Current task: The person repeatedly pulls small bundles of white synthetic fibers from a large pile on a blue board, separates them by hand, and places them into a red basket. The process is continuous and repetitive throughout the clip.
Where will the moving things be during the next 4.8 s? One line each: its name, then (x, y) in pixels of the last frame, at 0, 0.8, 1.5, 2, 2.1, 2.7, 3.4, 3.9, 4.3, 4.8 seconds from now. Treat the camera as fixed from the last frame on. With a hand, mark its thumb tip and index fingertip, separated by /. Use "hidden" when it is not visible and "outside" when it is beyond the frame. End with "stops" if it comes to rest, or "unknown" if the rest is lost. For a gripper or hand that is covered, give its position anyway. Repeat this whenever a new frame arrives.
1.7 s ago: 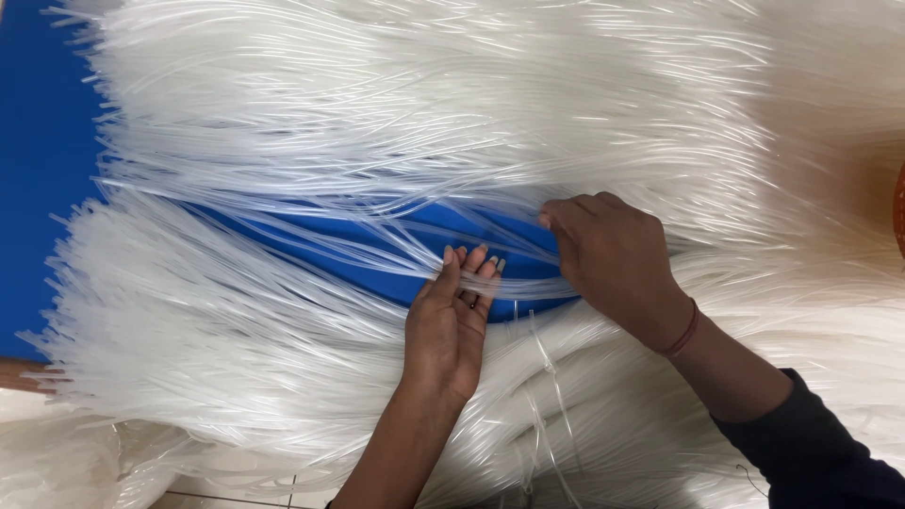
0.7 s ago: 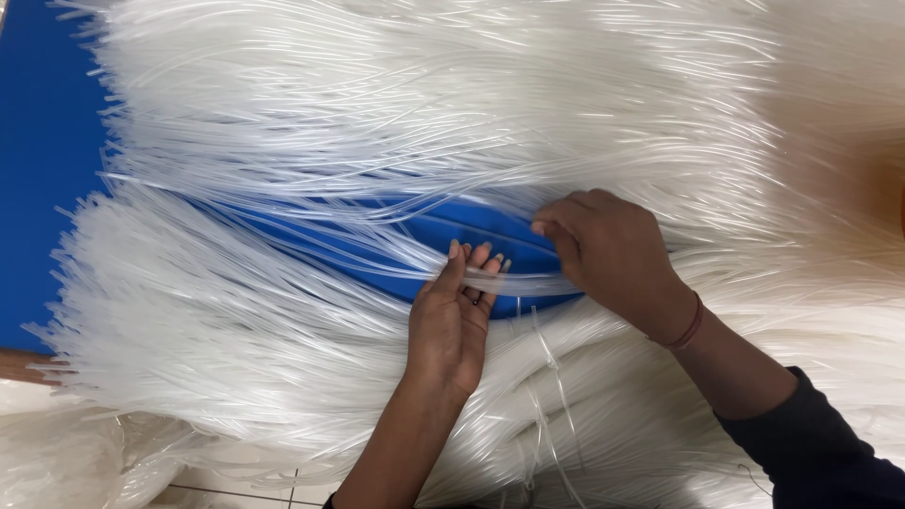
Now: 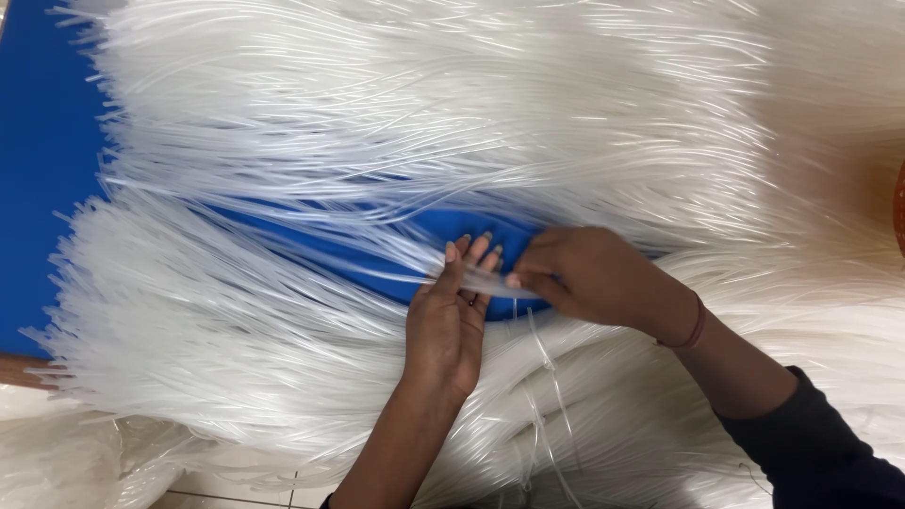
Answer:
right hand: (528, 269)/(522, 267) (520, 249)/(531, 239) (531, 247)/(532, 245) (524, 251)/(528, 249) (539, 231)/(535, 230) (532, 241)/(534, 241) (529, 274)/(529, 263) (536, 265)/(530, 268) (536, 249)/(545, 247) (525, 255)/(532, 247)

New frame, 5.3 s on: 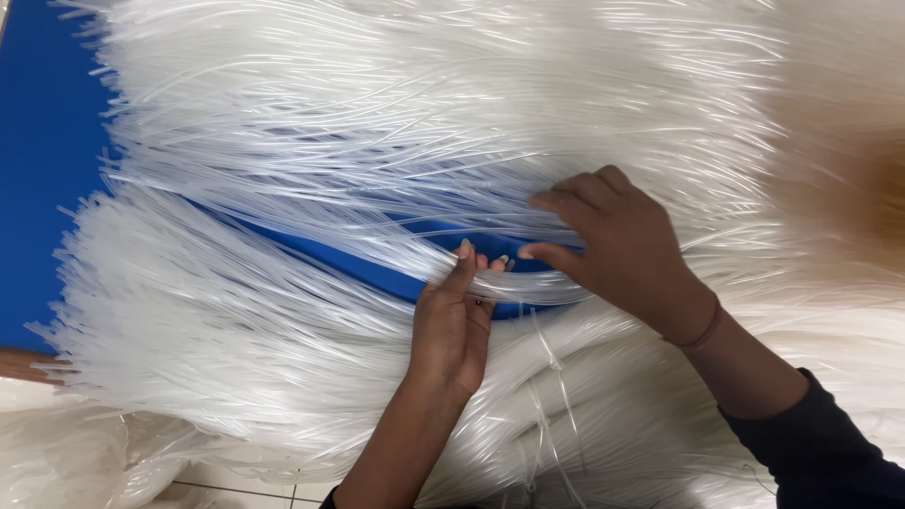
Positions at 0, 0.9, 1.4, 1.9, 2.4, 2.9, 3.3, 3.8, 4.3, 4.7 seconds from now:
right hand: (522, 252)/(537, 236) (536, 276)/(542, 276) (539, 253)/(536, 253) (551, 220)/(543, 220) (525, 259)/(532, 252) (525, 266)/(532, 258) (537, 262)/(536, 263) (546, 229)/(541, 230) (527, 261)/(541, 256) (526, 253)/(531, 245)

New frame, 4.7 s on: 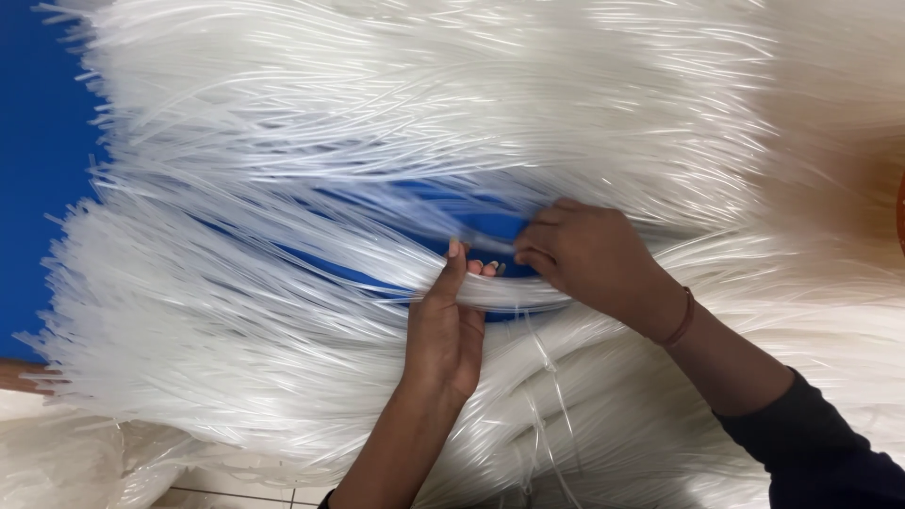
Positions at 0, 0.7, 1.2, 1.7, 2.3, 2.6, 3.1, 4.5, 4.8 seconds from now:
right hand: (519, 253)/(524, 245) (525, 240)/(530, 240) (519, 255)/(525, 252) (515, 255)/(527, 240) (521, 264)/(531, 255) (523, 274)/(531, 270) (538, 243)/(537, 240) (516, 257)/(522, 230) (517, 257)/(529, 249)

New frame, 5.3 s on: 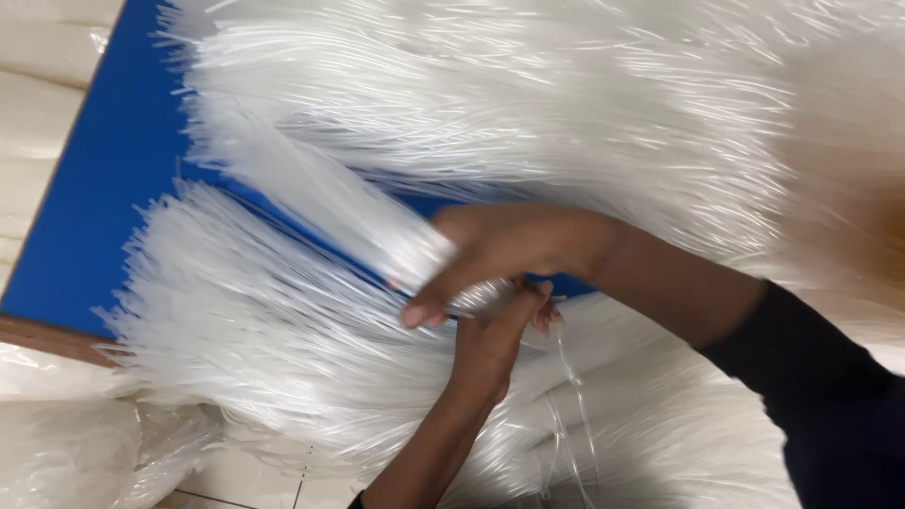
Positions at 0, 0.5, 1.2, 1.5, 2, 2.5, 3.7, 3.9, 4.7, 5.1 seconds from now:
bundle of white fibers: (460, 283) (391, 238) (376, 232) (370, 231) (476, 240) (413, 211) (443, 238) (447, 242) (436, 253) (431, 254)
left hand: (540, 288)/(543, 294) (464, 293)/(434, 257) (478, 254)/(424, 186) (463, 207)/(443, 195) (538, 241)/(515, 208) (489, 213)/(467, 207) (516, 270)/(481, 262) (510, 259)/(482, 250) (507, 275)/(473, 263) (503, 266)/(470, 211)
right hand: (419, 305)/(431, 300) (246, 230)/(268, 207) (366, 276)/(334, 222) (399, 316)/(379, 261) (428, 202)/outside (460, 213)/outside (459, 126)/outside (413, 283)/outside (425, 171)/(408, 154) (392, 321)/(338, 102)

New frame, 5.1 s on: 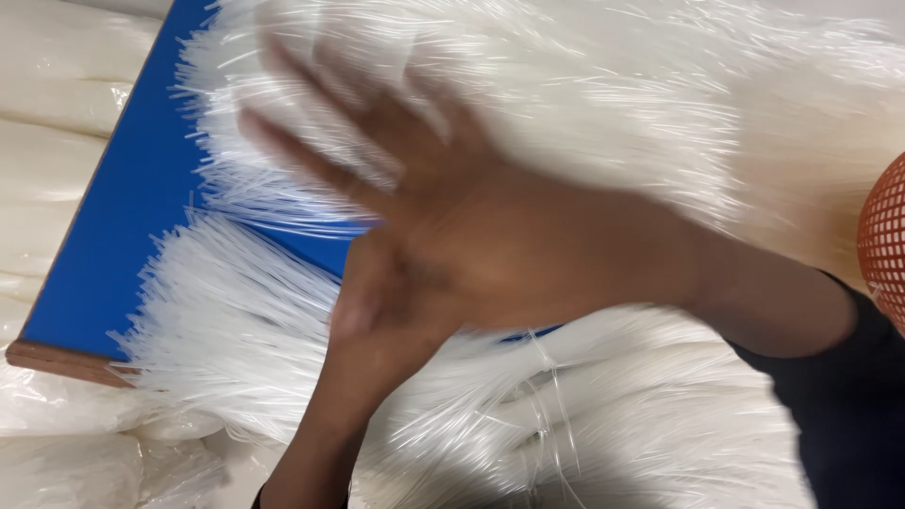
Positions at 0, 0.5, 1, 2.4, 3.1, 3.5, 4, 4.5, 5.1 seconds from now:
bundle of white fibers: (437, 263) (431, 261) (425, 259) (478, 278) (544, 267) (559, 288) (568, 282) (565, 239) (588, 269)
clear tying strand: hidden hidden hidden hidden hidden hidden (844, 262) (578, 294) (569, 316)
left hand: (496, 270)/(469, 228) (476, 250)/(458, 187) (490, 274)/(466, 254) (27, 201)/(45, 217) (515, 241)/(527, 247) (509, 259)/(505, 281) (524, 265)/(529, 286) (575, 314)/(581, 316) (578, 327)/(552, 357)
right hand: (413, 286)/(376, 138) (370, 384)/(274, 88) (427, 231)/(403, 199) (587, 313)/(586, 291) (574, 314)/(597, 303) (685, 268)/(684, 246) (673, 213)/(667, 213) (569, 298)/(571, 293) (581, 357)/(562, 330)

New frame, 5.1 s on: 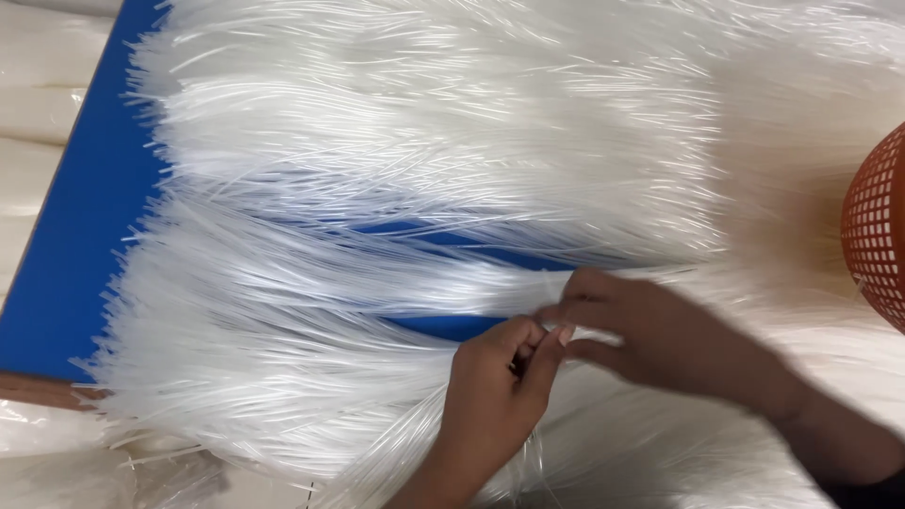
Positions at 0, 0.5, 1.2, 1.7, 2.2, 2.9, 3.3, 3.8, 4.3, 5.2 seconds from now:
bundle of white fibers: (516, 291) (516, 291) (516, 291) (534, 270) (535, 284) (537, 287) (541, 289) (542, 288) (526, 288) (520, 329)
clear tying strand: (549, 314) (516, 333) (530, 246) (523, 269) (518, 277) (537, 297) (520, 278) (531, 286) (516, 280) (531, 336)
left hand: (557, 329)/(532, 360) (526, 259)/(525, 281) (539, 279)/(532, 289) (534, 275)/(522, 287) (505, 278)/(513, 288) (522, 286)/(542, 269) (529, 287)/(541, 279) (529, 290)/(519, 293) (502, 274)/(514, 279) (515, 323)/(492, 310)
right hand: (563, 355)/(544, 327) (526, 411)/(522, 374) (546, 261)/(538, 223) (529, 269)/(526, 248) (542, 293)/(527, 278) (538, 295)/(550, 281) (553, 283)/(550, 270) (540, 283)/(531, 275) (537, 296)/(531, 280) (540, 336)/(533, 327)

